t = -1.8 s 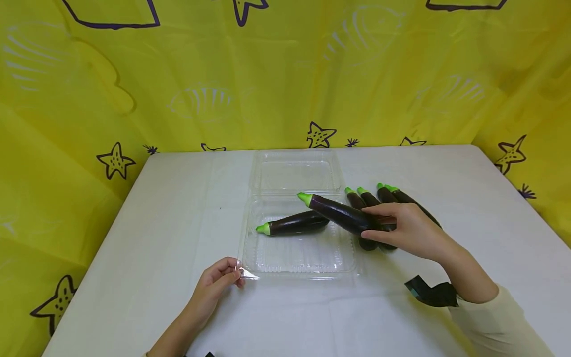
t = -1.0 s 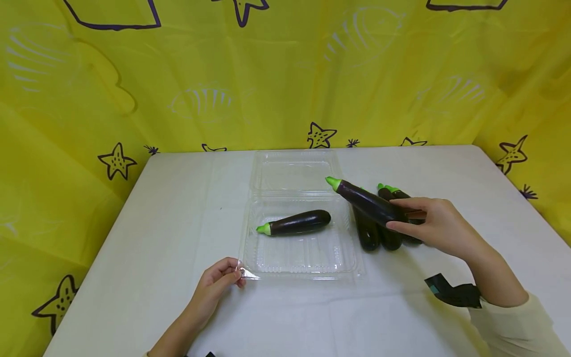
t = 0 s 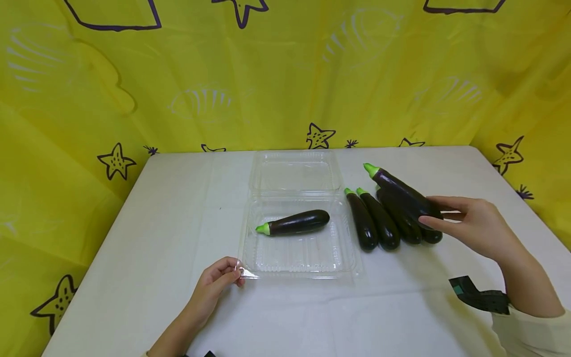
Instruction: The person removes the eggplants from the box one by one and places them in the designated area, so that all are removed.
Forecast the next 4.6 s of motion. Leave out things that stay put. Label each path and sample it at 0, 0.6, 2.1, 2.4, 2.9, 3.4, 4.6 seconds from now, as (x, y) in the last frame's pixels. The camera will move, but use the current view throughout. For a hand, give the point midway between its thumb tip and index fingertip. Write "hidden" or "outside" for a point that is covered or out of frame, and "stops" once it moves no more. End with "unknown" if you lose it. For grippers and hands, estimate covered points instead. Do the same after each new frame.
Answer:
dark purple eggplant with green stem: (406, 194) (422, 196) (437, 210) stops
right hand: (432, 210) (447, 211) (457, 219) (456, 220) (456, 221) (457, 219) (442, 206)

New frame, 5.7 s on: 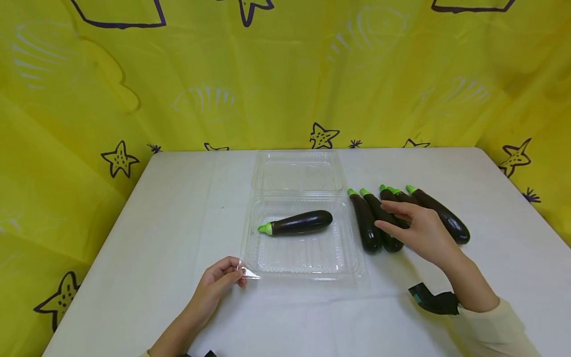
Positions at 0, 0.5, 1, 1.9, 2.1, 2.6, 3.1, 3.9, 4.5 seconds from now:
dark purple eggplant with green stem: (298, 223) (298, 223) (298, 223) (298, 223) (298, 223) (298, 223) (297, 226) (308, 211) (335, 201)
right hand: (385, 215) (361, 219) (345, 222) (326, 223) (324, 222) (321, 223) (321, 225) (335, 217) (363, 210)

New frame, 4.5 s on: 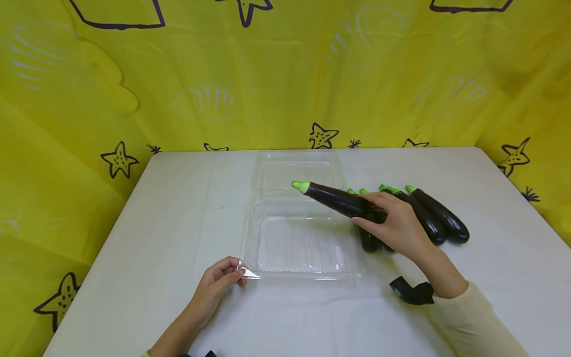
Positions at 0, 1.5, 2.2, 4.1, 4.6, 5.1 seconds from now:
dark purple eggplant with green stem: (335, 200) (415, 183) (451, 184) hidden hidden (459, 214)
right hand: (362, 210) (439, 200) (474, 206) unknown

